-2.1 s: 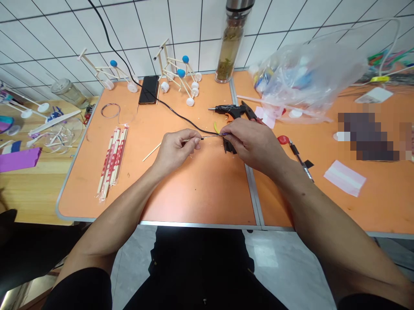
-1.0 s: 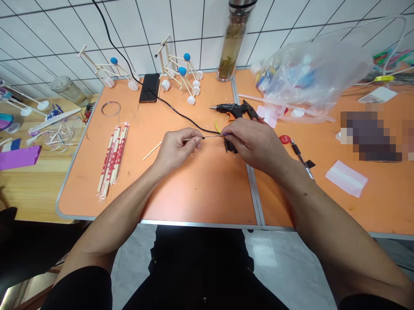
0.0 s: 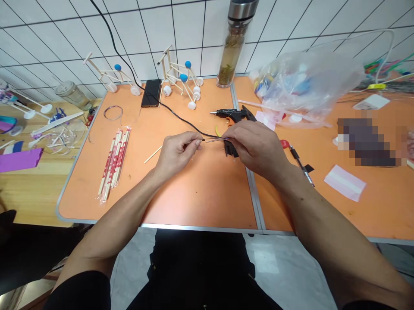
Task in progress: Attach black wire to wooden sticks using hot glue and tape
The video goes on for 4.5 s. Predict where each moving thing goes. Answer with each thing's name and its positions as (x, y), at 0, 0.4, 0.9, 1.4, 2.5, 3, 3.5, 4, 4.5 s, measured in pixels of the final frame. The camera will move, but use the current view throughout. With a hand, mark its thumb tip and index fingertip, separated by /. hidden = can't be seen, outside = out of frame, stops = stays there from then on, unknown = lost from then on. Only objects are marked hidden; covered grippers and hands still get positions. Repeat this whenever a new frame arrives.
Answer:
short wooden stick with black taped tip: (201, 140) (200, 141) (200, 141) (201, 140) (201, 140) (201, 140) (200, 140) (193, 135) (199, 137)
purple thread snips: (221, 139) (220, 139) (220, 139) (220, 139) (221, 139) (221, 139) (220, 138) (215, 145) (213, 163)
left hand: (202, 140)/(202, 144) (203, 140)/(202, 145) (204, 139)/(202, 144) (204, 139)/(203, 144) (205, 139)/(203, 144) (205, 138)/(203, 143) (207, 136)/(202, 141) (199, 132)/(194, 134) (204, 135)/(199, 138)
right hand: (233, 138)/(221, 142) (232, 138)/(220, 143) (232, 138)/(220, 142) (233, 137)/(220, 142) (232, 138)/(221, 142) (233, 137)/(222, 142) (231, 137)/(220, 142) (226, 143)/(216, 148) (214, 151)/(209, 146)

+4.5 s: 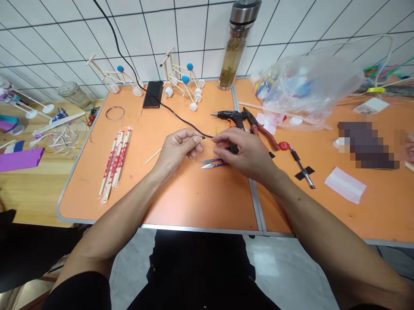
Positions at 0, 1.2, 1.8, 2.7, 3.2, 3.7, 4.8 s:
short wooden stick with black taped tip: (200, 139) (210, 151) (210, 150) (208, 147) (208, 146) (208, 146) (208, 139)
left hand: (206, 137)/(200, 139) (215, 147)/(207, 153) (216, 148)/(208, 153) (215, 145)/(207, 151) (214, 143)/(206, 151) (215, 143)/(207, 150) (205, 137)/(201, 128)
right hand: (215, 152)/(210, 148) (209, 156)/(213, 153) (208, 155)/(215, 153) (207, 152)/(213, 143) (208, 151)/(210, 145) (207, 149)/(210, 146) (205, 145)/(209, 147)

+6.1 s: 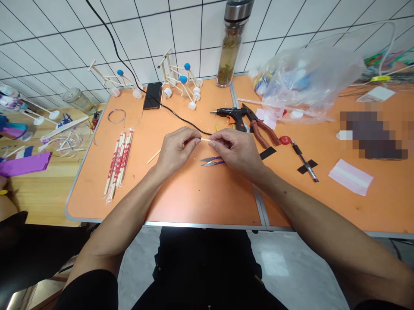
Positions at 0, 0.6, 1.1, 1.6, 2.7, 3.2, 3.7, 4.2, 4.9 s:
left hand: (202, 138)/(199, 143) (204, 140)/(200, 145) (210, 143)/(201, 140) (203, 125)/(199, 138) (199, 126)/(199, 133) (210, 141)/(201, 138) (211, 146)/(203, 132) (208, 140)/(200, 141) (207, 135)/(201, 142)

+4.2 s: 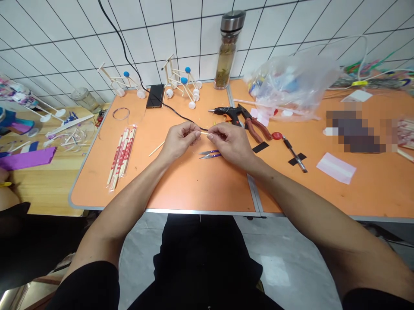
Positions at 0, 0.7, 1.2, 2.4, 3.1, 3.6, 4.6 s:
left hand: (207, 131)/(199, 134) (206, 126)/(200, 135) (201, 119)/(198, 135) (207, 122)/(198, 139) (201, 121)/(197, 135) (207, 127)/(198, 136) (207, 127)/(200, 135)

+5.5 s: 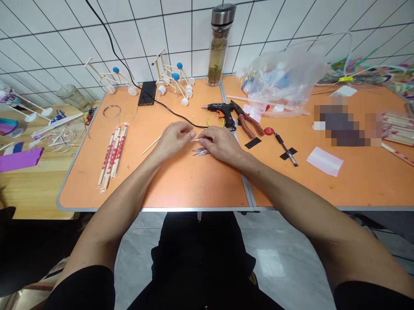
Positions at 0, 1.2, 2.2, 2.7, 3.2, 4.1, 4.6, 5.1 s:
strip of black tape: (253, 143) (250, 145) (215, 136) (195, 130) (194, 132) (196, 125) stops
left hand: (193, 133)/(192, 134) (179, 121)/(181, 121) (207, 133)/(205, 130) (198, 132)/(193, 134) (197, 134)/(192, 134) (197, 131)/(191, 134) (191, 126)/(186, 129) (199, 124)/(192, 133)
right hand: (201, 140)/(198, 144) (243, 144)/(250, 146) (215, 131)/(222, 132) (194, 130)/(198, 129) (195, 129)/(198, 131) (196, 123)/(203, 125) (198, 126)/(206, 129) (202, 131)/(196, 134)

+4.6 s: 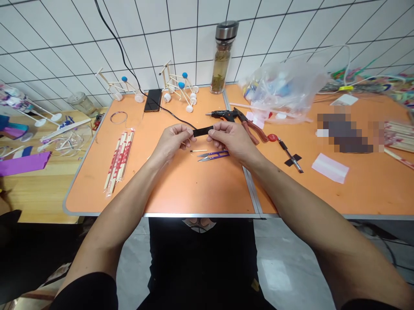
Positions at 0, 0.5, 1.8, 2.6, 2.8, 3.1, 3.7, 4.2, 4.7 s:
purple thread snips: (213, 156) (213, 156) (208, 153) (197, 136) (196, 136) (194, 140) (190, 140) stops
strip of black tape: (203, 131) (201, 133) (185, 123) (184, 121) (185, 121) (187, 122) stops
left hand: (196, 132)/(191, 135) (204, 130)/(197, 139) (189, 120)/(183, 131) (189, 115)/(183, 128) (189, 117)/(184, 129) (192, 117)/(186, 131) stops
right hand: (203, 133)/(211, 135) (207, 137)/(201, 140) (215, 158)/(218, 158) (203, 134)/(202, 145) (201, 134)/(200, 145) (199, 136)/(198, 146) (196, 138)/(197, 147) stops

